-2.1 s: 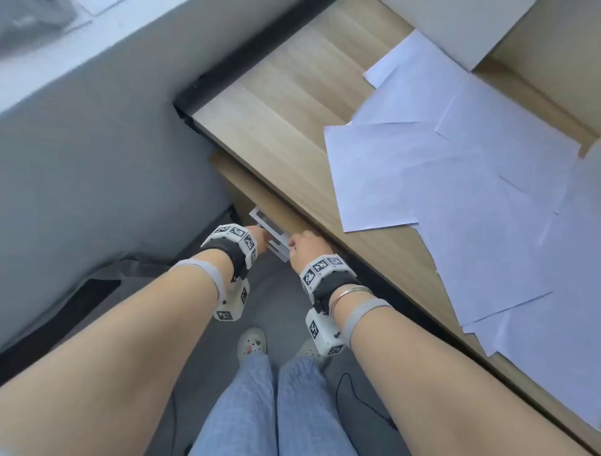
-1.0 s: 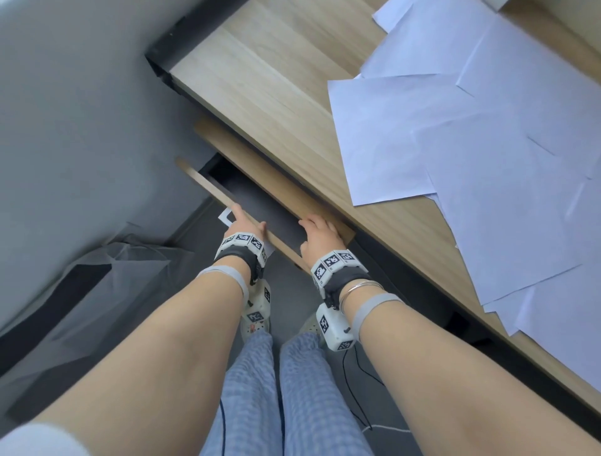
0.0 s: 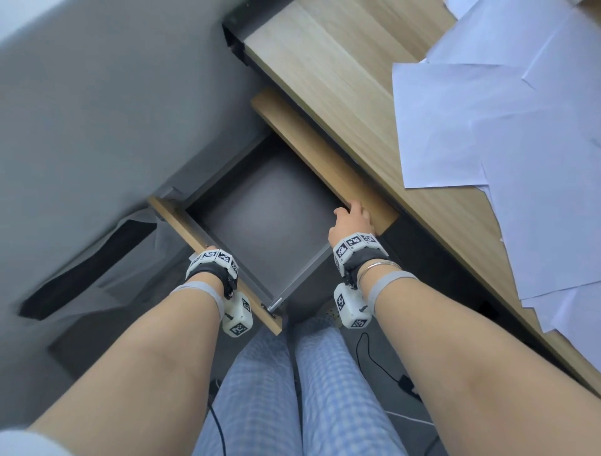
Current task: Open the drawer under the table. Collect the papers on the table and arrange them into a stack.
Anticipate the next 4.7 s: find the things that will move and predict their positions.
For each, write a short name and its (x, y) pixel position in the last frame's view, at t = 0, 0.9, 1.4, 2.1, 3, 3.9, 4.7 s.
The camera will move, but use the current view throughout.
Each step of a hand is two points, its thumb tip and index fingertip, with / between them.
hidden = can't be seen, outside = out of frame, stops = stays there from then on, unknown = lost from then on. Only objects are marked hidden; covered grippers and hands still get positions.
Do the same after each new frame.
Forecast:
wooden drawer with grey interior: (252, 228) (247, 229) (279, 260) (279, 260) hidden hidden hidden
stack of white paper: (535, 197) (535, 197) (535, 197) (517, 198) (529, 178) (524, 173) (526, 173)
white paper sheet: (441, 122) (441, 122) (441, 122) (459, 125) (464, 177) hidden hidden
left hand: (223, 282)/(225, 277) (225, 276)/(226, 269) (336, 182)/(325, 178) (474, 89)/(474, 60) (513, 97)/(480, 99) (511, 121)/(499, 110) (516, 119)/(500, 109)
right hand: (342, 228)/(337, 214) (346, 218)/(339, 213) (436, 173)/(416, 174) (574, 190)/(595, 166) outside outside outside

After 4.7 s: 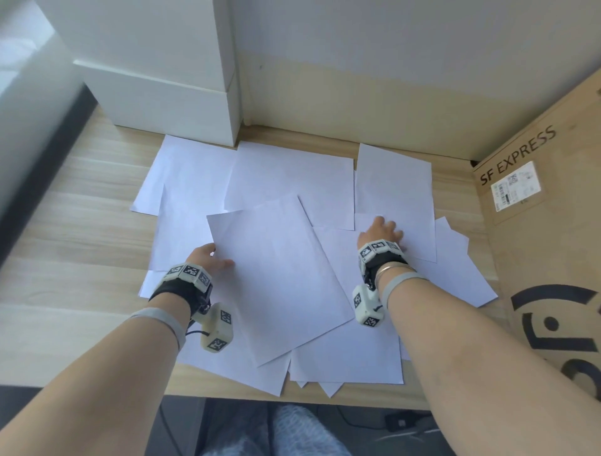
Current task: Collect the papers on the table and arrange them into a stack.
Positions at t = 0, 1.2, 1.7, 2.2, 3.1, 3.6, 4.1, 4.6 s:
stack of white paper: (277, 277) (310, 281) (316, 293) (349, 261) (332, 185) (333, 181) (329, 179) (330, 176)
left hand: (231, 262)/(224, 252) (251, 253)/(247, 252) (270, 256)/(262, 263) (303, 258)/(292, 257) (299, 165)/(289, 151) (293, 150)/(285, 138) (301, 147)/(287, 115) (283, 84)/(277, 89)
right hand: (367, 233)/(375, 223) (363, 257)/(367, 245) (355, 274)/(368, 257) (413, 254)/(413, 237) (387, 172)/(406, 154) (394, 173)/(390, 170) (371, 178)/(390, 160) (366, 174)/(371, 167)

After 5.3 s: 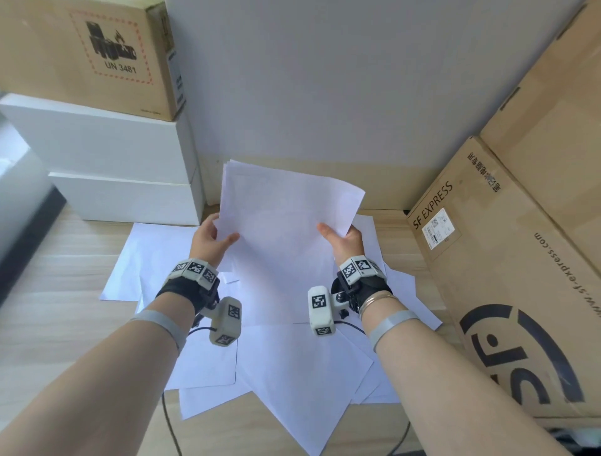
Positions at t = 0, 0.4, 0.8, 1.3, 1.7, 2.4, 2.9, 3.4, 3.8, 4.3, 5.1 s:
stack of white paper: (284, 243) (277, 234) (279, 248) (279, 234) (276, 251) (269, 247) (212, 279) (164, 302) (172, 300) (201, 309) (190, 308)
white paper sheet: (164, 259) (164, 259) (164, 259) (164, 259) (164, 259) (164, 259) (164, 259) (164, 259) (218, 276) (252, 300) (249, 310)
left hand: (238, 234)/(228, 213) (234, 225)/(233, 224) (240, 228)/(234, 220) (240, 237)/(238, 227) (254, 254)/(239, 231) (237, 258)/(236, 257) (179, 282)/(179, 280) (124, 314)/(123, 313) (135, 312)/(134, 310) (166, 317)/(165, 315) (159, 311)/(152, 300)
right hand: (318, 225)/(319, 223) (318, 230)/(320, 223) (308, 245)/(314, 242) (312, 235)/(317, 229) (300, 249)/(311, 233) (296, 260)/(300, 261) (253, 267)/(252, 274) (230, 295)/(229, 274) (238, 295)/(238, 265) (272, 302)/(264, 296) (266, 275)/(265, 263)

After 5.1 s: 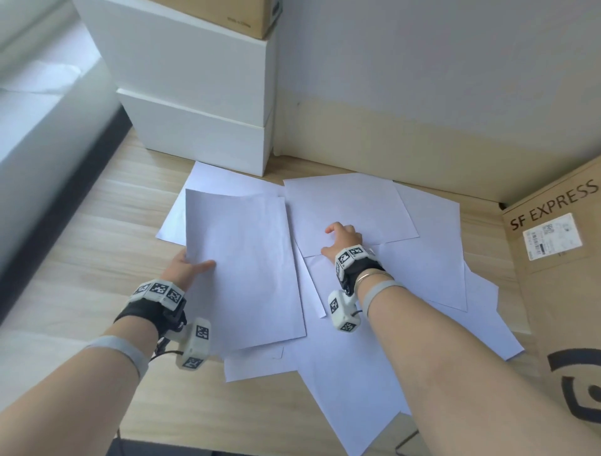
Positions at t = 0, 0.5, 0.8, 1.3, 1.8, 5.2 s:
stack of white paper: (244, 268) (256, 260) (257, 257) (256, 259) (265, 257) (308, 276)
white paper sheet: (349, 209) (326, 210) (329, 207) (347, 207) (385, 205) (446, 295)
left hand: (214, 265)/(207, 250) (228, 250)/(197, 208) (229, 249)/(197, 207) (229, 254)/(223, 238) (236, 250)/(238, 237) (288, 266)/(285, 253)
right hand: (328, 249)/(329, 235) (330, 201)/(323, 175) (327, 201)/(327, 173) (340, 195)/(343, 186) (391, 175)/(397, 167) (467, 319)/(479, 323)

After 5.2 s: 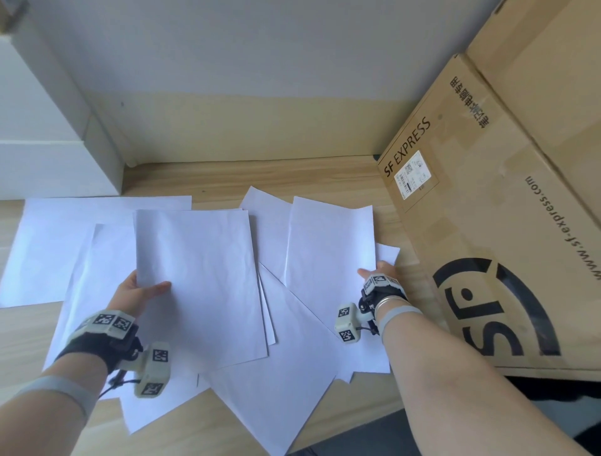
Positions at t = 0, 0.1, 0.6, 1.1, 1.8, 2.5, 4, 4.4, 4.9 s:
white paper sheet: (329, 259) (326, 256) (321, 254) (352, 220) (289, 245) hidden hidden hidden hidden
white paper sheet: (268, 226) (268, 226) (268, 226) (268, 226) (268, 226) (268, 226) (256, 253) (253, 267) (322, 197)
white paper sheet: (282, 376) (282, 376) (282, 376) (282, 376) (282, 376) (282, 376) (282, 376) (274, 402) (301, 291)
left hand: (170, 284)/(164, 271) (171, 284)/(165, 271) (172, 285)/(166, 272) (171, 292)/(166, 276) (173, 289)/(169, 272) (180, 285)/(171, 274) (160, 294)/(153, 282) (161, 295)/(153, 283) (156, 299)/(148, 286)
right hand: (362, 271)/(375, 269) (358, 266)/(374, 255) (356, 271)/(363, 265) (408, 222)/(400, 216) (332, 240)/(334, 236) (243, 270)/(256, 257) (292, 272)/(311, 265) (290, 296)/(308, 280) (350, 248)/(364, 244)

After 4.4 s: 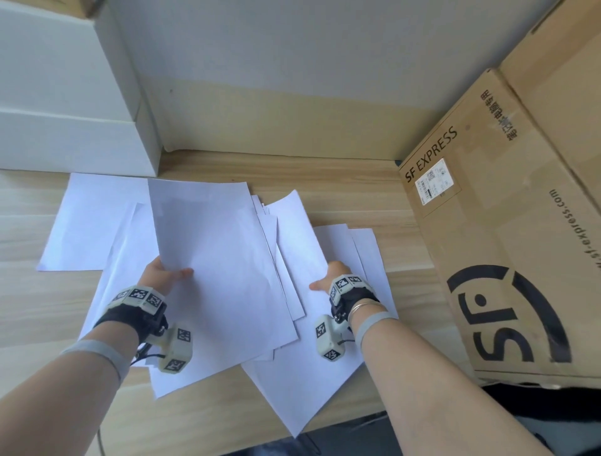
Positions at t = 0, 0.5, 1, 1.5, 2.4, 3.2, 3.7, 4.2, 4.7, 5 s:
stack of white paper: (221, 277) (220, 274) (201, 282) (230, 294) (218, 175) (220, 174) (209, 185) (210, 190) (209, 203) (210, 191)
white paper sheet: (299, 244) (367, 186) (299, 184) hidden hidden hidden hidden hidden hidden hidden
white paper sheet: (299, 376) (331, 277) (274, 285) hidden hidden hidden hidden hidden hidden hidden
left hand: (191, 272)/(183, 261) (186, 275)/(178, 263) (190, 263)/(181, 258) (196, 273)/(187, 262) (174, 158)/(159, 142) (175, 155)/(133, 110) (169, 175)/(156, 160) (168, 185)/(151, 157) (178, 229)/(170, 203) (172, 215)/(170, 213)
right hand: (310, 285)/(327, 273) (372, 245)/(384, 243) (314, 248)/(326, 244) (246, 265)/(270, 258) (264, 175)/(274, 162) (259, 168)/(267, 163) (279, 126)/(273, 112) (252, 187)/(259, 167) (234, 225)/(250, 211) (235, 222)/(249, 221)

